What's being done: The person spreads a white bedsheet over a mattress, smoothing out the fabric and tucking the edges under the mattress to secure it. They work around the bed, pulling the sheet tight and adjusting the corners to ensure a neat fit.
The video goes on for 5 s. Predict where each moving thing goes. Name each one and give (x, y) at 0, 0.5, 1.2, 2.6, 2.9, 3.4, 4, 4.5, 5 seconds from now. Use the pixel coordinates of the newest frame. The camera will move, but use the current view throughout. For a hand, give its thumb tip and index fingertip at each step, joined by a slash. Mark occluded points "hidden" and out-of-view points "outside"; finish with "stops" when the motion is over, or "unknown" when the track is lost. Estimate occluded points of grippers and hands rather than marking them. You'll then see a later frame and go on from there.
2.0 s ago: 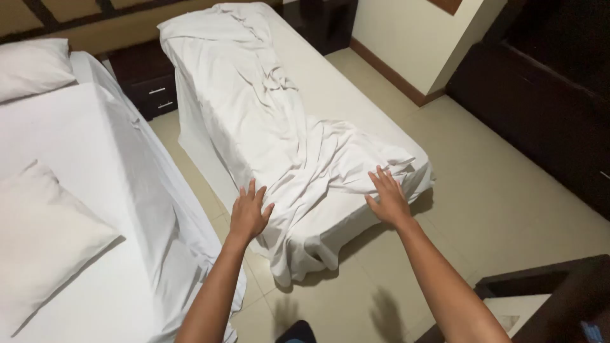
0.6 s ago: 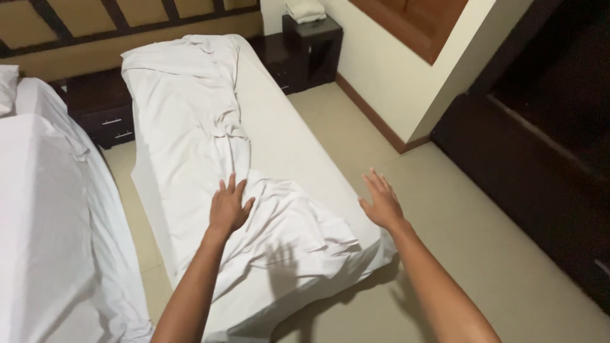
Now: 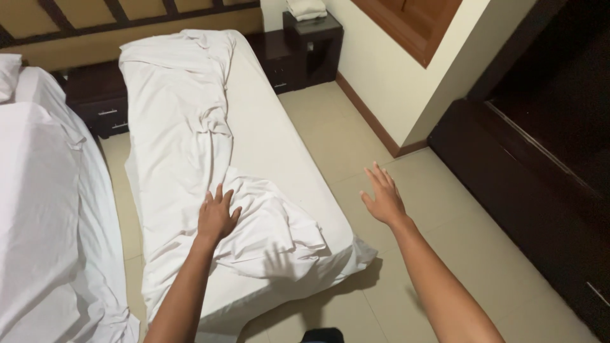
left hand: (240, 210)/(231, 190) (260, 191)/(250, 174) (275, 150)/(261, 138) (320, 116)/(305, 108) (304, 109)/(289, 102) (275, 85)/(261, 80) (258, 72)/(244, 68) (251, 73)/(238, 73) (239, 80)/(228, 83)
right hand: (362, 194)/(366, 168) (371, 171)/(372, 147) (365, 115)/(361, 96) (369, 75)/(361, 59) (354, 67)/(345, 54) (320, 50)/(311, 37) (290, 36)/(280, 27) (268, 38)/(258, 32) (249, 45)/(239, 43)

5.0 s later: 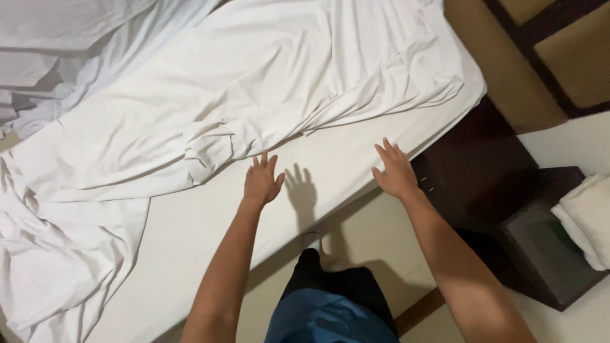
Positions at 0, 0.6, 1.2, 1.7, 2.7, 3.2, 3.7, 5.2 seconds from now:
white bedsheet: (195, 114) (195, 114) (248, 127) (251, 125) (248, 120) (240, 117) (237, 109) (254, 96)
left hand: (283, 175)/(274, 156) (323, 164)/(311, 144) (328, 129)/(309, 111) (329, 128)/(307, 111) (317, 129)/(313, 114) (337, 163)/(335, 146) (353, 157)/(350, 137) (394, 127)/(394, 113)
right hand: (374, 169)/(377, 144) (369, 140)/(366, 121) (348, 127)/(342, 103) (341, 125)/(341, 104) (350, 123)/(341, 106) (381, 148)/(366, 134) (407, 130)/(391, 114) (448, 128)/(429, 115)

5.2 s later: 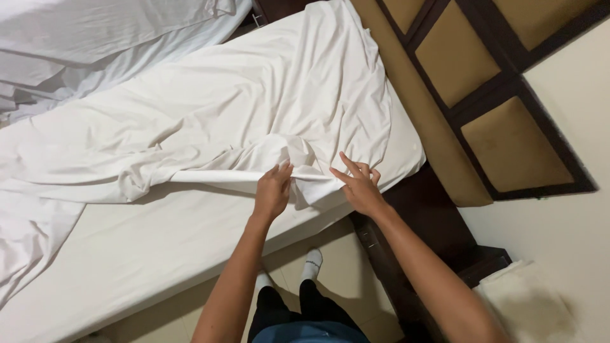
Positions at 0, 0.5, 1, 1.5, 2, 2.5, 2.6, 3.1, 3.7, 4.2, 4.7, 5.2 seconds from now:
white bedsheet: (191, 129) (167, 140) (143, 155) (134, 176) (169, 176) (214, 173) (227, 171) (302, 164) (329, 152) (315, 150) (315, 155) (325, 160)
left hand: (290, 179)/(292, 165) (273, 202)/(279, 188) (251, 228)/(257, 212) (258, 240)/(256, 222) (302, 262)/(309, 254) (383, 266)/(392, 258) (404, 262)/(411, 254) (502, 248)/(511, 239) (505, 224)/(509, 223) (433, 216)/(435, 202) (446, 215)/(446, 211) (492, 220)/(494, 216)
right hand: (347, 188)/(330, 173) (321, 191)/(305, 177) (271, 203)/(272, 202) (265, 238)/(263, 235) (331, 246)/(316, 228) (423, 234)/(406, 219) (438, 232)/(422, 217) (518, 207)/(509, 196) (506, 229)/(497, 205) (529, 213)/(520, 201) (509, 225)/(503, 196) (506, 220)/(496, 214)

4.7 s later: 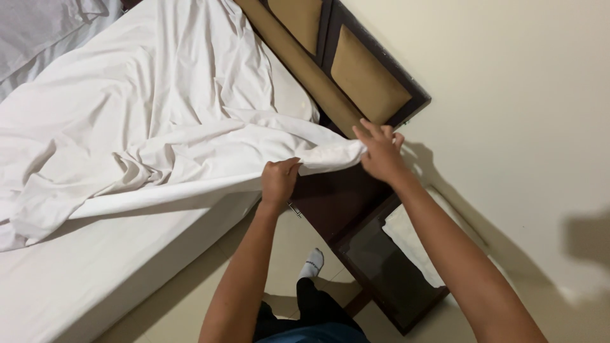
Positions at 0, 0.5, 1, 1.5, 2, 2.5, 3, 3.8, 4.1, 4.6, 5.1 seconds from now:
white bedsheet: (119, 138) (124, 140) (125, 139) (122, 146) (120, 153) (121, 149) (120, 154) (113, 148) (106, 159) (102, 158) (67, 179)
left hand: (297, 163)/(297, 159) (336, 155)/(337, 151) (317, 160)/(318, 154) (323, 170)/(322, 152) (322, 184)/(324, 161) (322, 174)/(325, 175) (329, 179)/(334, 163) (249, 172)/(251, 159) (289, 183)/(288, 167) (229, 189)/(229, 173) (232, 198)/(229, 185)
right hand: (367, 155)/(354, 129) (357, 151)/(347, 148) (364, 154)/(362, 138) (343, 162)/(335, 156) (335, 156)/(329, 154) (335, 158)/(329, 153) (339, 177)/(332, 162) (363, 148)/(358, 131) (294, 192)/(292, 160) (307, 158)/(301, 152) (261, 195)/(250, 166)

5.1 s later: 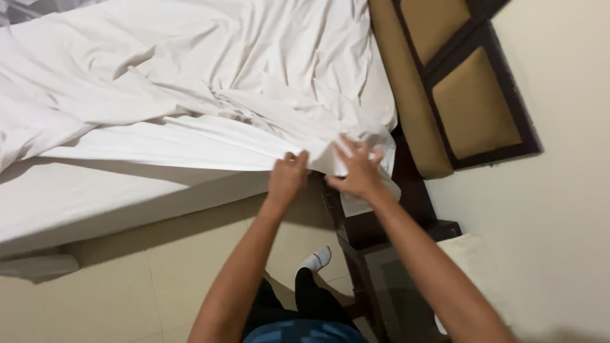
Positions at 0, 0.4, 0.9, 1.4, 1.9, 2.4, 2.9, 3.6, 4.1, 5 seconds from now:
white bedsheet: (181, 86) (166, 96) (147, 99) (123, 110) (119, 114) (114, 134) (80, 151) (66, 152) (27, 158) outside
left hand: (302, 166)/(305, 153) (285, 166)/(285, 155) (238, 169)/(237, 158) (207, 179)/(210, 170) (176, 193)/(176, 181) (169, 213)/(174, 203) (137, 239)/(142, 227) (81, 225)/(84, 226) (67, 257)/(70, 243) outside
right hand: (333, 175)/(335, 144) (322, 169)/(312, 157) (289, 175)/(291, 153) (232, 186)/(227, 175) (220, 204)/(225, 186) (205, 228)/(201, 212) (157, 249)/(166, 230) (165, 255)/(166, 244) (69, 271)/(77, 241) outside

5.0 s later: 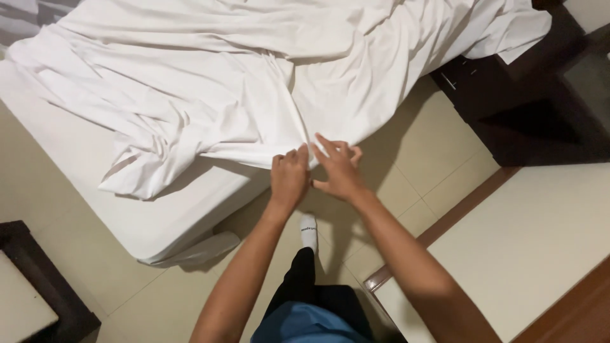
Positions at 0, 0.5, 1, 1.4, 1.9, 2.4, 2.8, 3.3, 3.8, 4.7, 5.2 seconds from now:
white bedsheet: (262, 67) (248, 88) (210, 104) (200, 109) (192, 127) (146, 139) (145, 145) (98, 192) (107, 216) (60, 263) (47, 267)
left hand: (305, 169)/(303, 146) (226, 185)/(220, 165) (236, 223)/(219, 197) (196, 216)/(190, 198) (110, 217)/(94, 198) (136, 244)/(127, 224) (76, 242)/(68, 224) (83, 306)/(74, 287) (53, 304)/(47, 291) (86, 327)/(73, 306) (93, 333)/(85, 311)
right hand: (313, 184)/(312, 147) (311, 193)/(301, 180) (251, 228)/(249, 192) (241, 226)/(228, 210) (250, 214)/(240, 196) (155, 246)/(139, 226) (152, 251)/(139, 235) (109, 305)/(86, 277) (143, 323)/(132, 303) outside outside

